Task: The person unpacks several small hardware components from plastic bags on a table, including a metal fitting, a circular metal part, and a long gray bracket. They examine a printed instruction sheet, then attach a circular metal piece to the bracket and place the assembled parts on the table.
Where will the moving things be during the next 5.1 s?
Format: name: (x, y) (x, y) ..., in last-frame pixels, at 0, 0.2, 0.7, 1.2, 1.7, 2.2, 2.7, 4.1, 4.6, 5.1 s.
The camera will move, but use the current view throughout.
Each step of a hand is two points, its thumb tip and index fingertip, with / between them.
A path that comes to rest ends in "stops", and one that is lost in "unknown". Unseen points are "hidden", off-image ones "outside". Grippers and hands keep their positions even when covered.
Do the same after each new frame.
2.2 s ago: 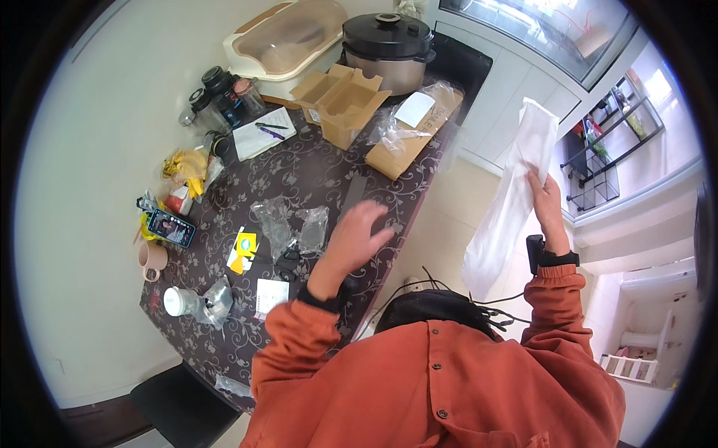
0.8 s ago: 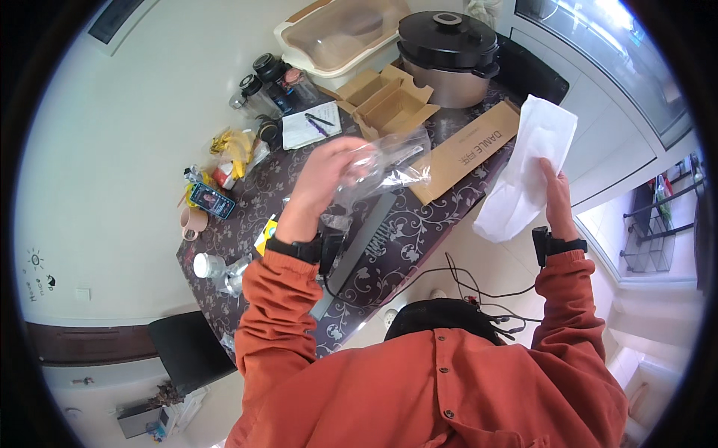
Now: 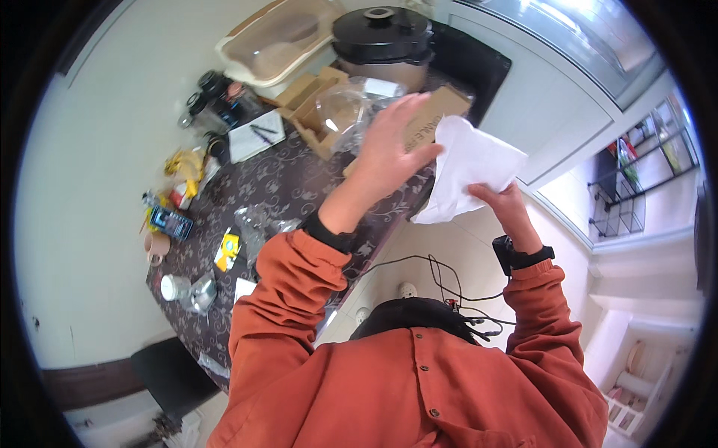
long white packaging sleeve: (471, 168) (437, 184) (380, 187) (339, 227) (320, 237) (330, 233) (339, 229) (349, 217) (344, 219) (336, 231)
long gray slotted bracket: (308, 231) (308, 231) (308, 231) (308, 231) (308, 231) (308, 231) (308, 231) (237, 307) (248, 338) (248, 343)
left hand: (439, 152)/(425, 113) (431, 158)/(422, 155) (336, 287)/(336, 248) (287, 285)/(288, 286) (288, 290)/(294, 281) (308, 290)/(303, 278) (307, 290)/(304, 287) (265, 361)/(274, 343) (259, 386)/(259, 365) (260, 374)/(251, 354)
right hand: (473, 184)/(473, 171) (441, 208)/(436, 189) (393, 182)/(386, 177) (363, 218)/(365, 228) (300, 306)/(302, 274) (311, 283)/(307, 283) (328, 273)/(327, 264) (315, 254)/(325, 250) (315, 260)/(313, 252) (316, 280)/(301, 273)

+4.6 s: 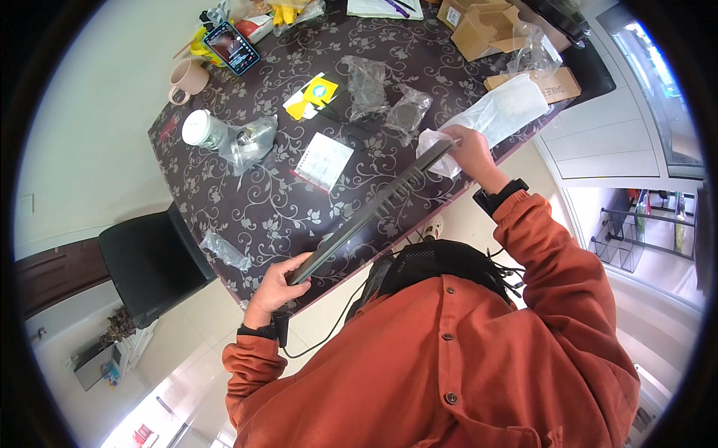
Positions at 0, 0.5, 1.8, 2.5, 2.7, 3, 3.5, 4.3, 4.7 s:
long gray slotted bracket: (378, 204) (371, 211) (390, 209) (375, 196) (362, 193) (358, 195) (363, 211) (369, 212) (370, 204)
left hand: (310, 286)/(315, 257) (310, 269)/(311, 238) (358, 274)/(348, 248) (338, 240)/(338, 242) (322, 240)/(322, 235) (317, 243)/(314, 228) (304, 255)/(300, 258) (360, 173)/(364, 157) (411, 126)/(408, 99)
right hand: (445, 143)/(442, 135) (439, 164)/(421, 151) (438, 176)/(430, 161) (446, 186)/(446, 172) (480, 218)/(479, 204) (484, 262)/(484, 249) (426, 215)/(422, 209) (390, 187)/(384, 187) (396, 196)/(392, 208)

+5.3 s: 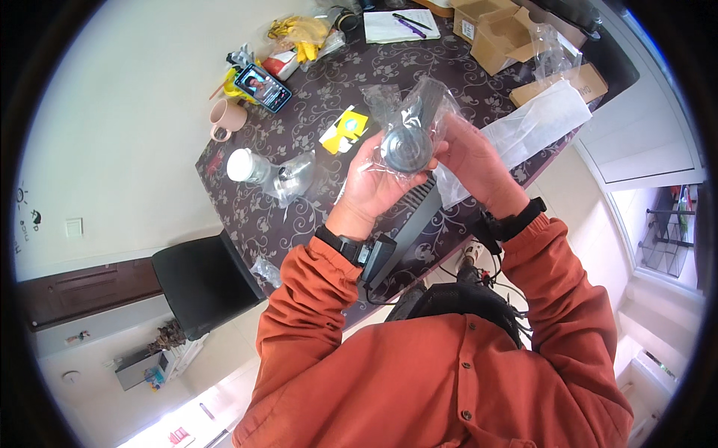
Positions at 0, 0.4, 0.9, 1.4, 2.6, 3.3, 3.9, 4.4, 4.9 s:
gray round part with flat arm: (409, 139) (388, 142) (395, 157) (384, 151) (388, 168) (413, 168) (425, 161) (415, 168) (407, 186)
small clear plastic bag: (413, 127) (393, 136) (400, 148) (393, 143) (408, 145) (416, 157) (415, 158) (413, 167) (408, 185)
left hand: (377, 128)/(428, 125) (359, 136)/(407, 134) (351, 142)/(405, 140) (367, 153)/(375, 140) (342, 160)/(378, 170) (384, 181)/(385, 170) (375, 187)/(374, 186) (358, 175)/(369, 178) (371, 191)/(369, 177)
right hand: (450, 117)/(432, 119) (431, 127)/(415, 110) (437, 129)/(425, 112) (439, 133)/(439, 122) (468, 81)/(460, 110) (433, 134)/(417, 135) (444, 124)/(415, 126) (432, 131)/(413, 133) (417, 159)/(398, 176)

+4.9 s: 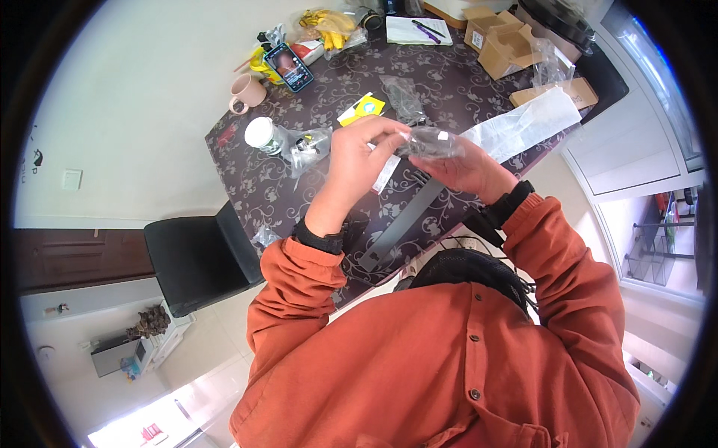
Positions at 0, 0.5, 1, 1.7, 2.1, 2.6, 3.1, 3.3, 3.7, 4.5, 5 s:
gray round part with flat arm: (430, 143) (411, 174) (408, 170) (391, 168) (398, 168) (393, 175) (397, 175) (405, 181) (416, 172) (413, 158) (412, 151)
small clear plastic bag: (430, 143) (404, 182) (402, 174) (387, 171) (393, 171) (389, 176) (393, 176) (402, 184) (413, 172) (406, 161) (402, 155)
left hand: (403, 138)/(402, 126) (394, 133)/(392, 139) (390, 144)/(392, 137) (383, 136)/(383, 131) (386, 144)/(392, 141) (387, 141)/(392, 149) (391, 150)/(392, 161) (393, 150)/(394, 162) (397, 156)/(394, 153) (399, 167)/(394, 163) (367, 158)/(366, 163)
right hand: (434, 131)/(415, 145) (412, 142)/(410, 134) (407, 152)/(413, 137) (403, 143)/(408, 140) (406, 128)/(405, 133) (397, 145)/(399, 141) (403, 153)/(404, 152) (407, 152)/(405, 149) (409, 155)/(410, 153) (410, 161)/(411, 159) (427, 124)/(428, 121)

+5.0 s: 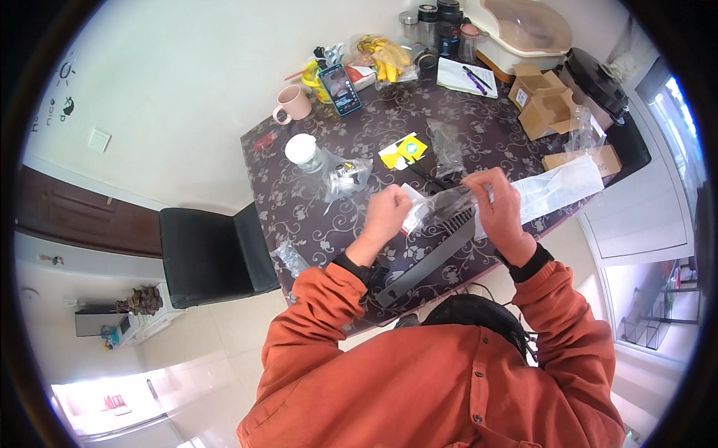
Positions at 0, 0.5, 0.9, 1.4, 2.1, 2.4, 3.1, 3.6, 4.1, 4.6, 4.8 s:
gray round part with flat arm: (451, 203) (463, 189) (460, 191) (442, 180) (435, 188) (421, 193) (409, 189) (404, 213) (391, 217) (379, 230) (379, 230)
small clear plastic bag: (442, 206) (456, 192) (464, 192) (441, 167) (447, 177) (462, 170) (484, 159) stops
left hand: (405, 199)/(402, 203) (402, 202)/(404, 176) (454, 210)/(458, 182) (450, 187)/(438, 156) (449, 196)/(445, 184) (424, 191)/(426, 184) (403, 199)/(399, 180) (393, 229)/(399, 219) (382, 235)/(366, 196) (366, 225)/(365, 207) (356, 221)/(366, 209)
right hand: (474, 183)/(475, 181) (493, 169)/(493, 170) (474, 169)/(475, 172) (462, 176)/(453, 171) (462, 179)/(456, 182) (484, 172)/(479, 177) (467, 174)/(457, 161) (433, 208)/(430, 186) (423, 220)/(426, 210) (413, 237)/(420, 233) (413, 239)/(418, 234)

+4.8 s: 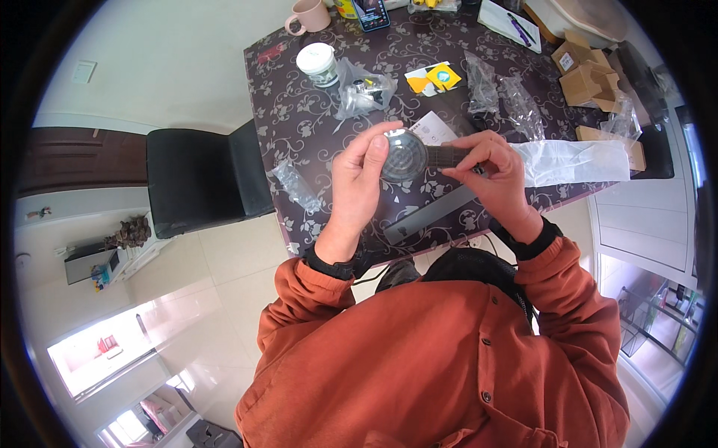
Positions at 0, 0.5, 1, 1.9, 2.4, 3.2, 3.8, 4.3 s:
long gray slotted bracket: (448, 204) (448, 204) (448, 204) (448, 204) (456, 198) (453, 184) stops
gray round part with flat arm: (411, 155) (414, 159) (417, 152) (351, 190) (352, 233) (367, 219) stops
left hand: (383, 139)/(396, 128) (415, 176)/(394, 115) (408, 170)/(391, 140) (361, 199)/(343, 177) (359, 245)/(343, 220) (371, 224)/(364, 213) (378, 238)/(359, 214) (372, 231)/(351, 213)
right hand: (448, 173)/(457, 168) (458, 168)/(463, 167) (469, 166)/(472, 170) (442, 212)/(427, 185) (426, 219)/(414, 205) (423, 204)/(402, 190) (406, 204)/(396, 189) (419, 209)/(400, 194)

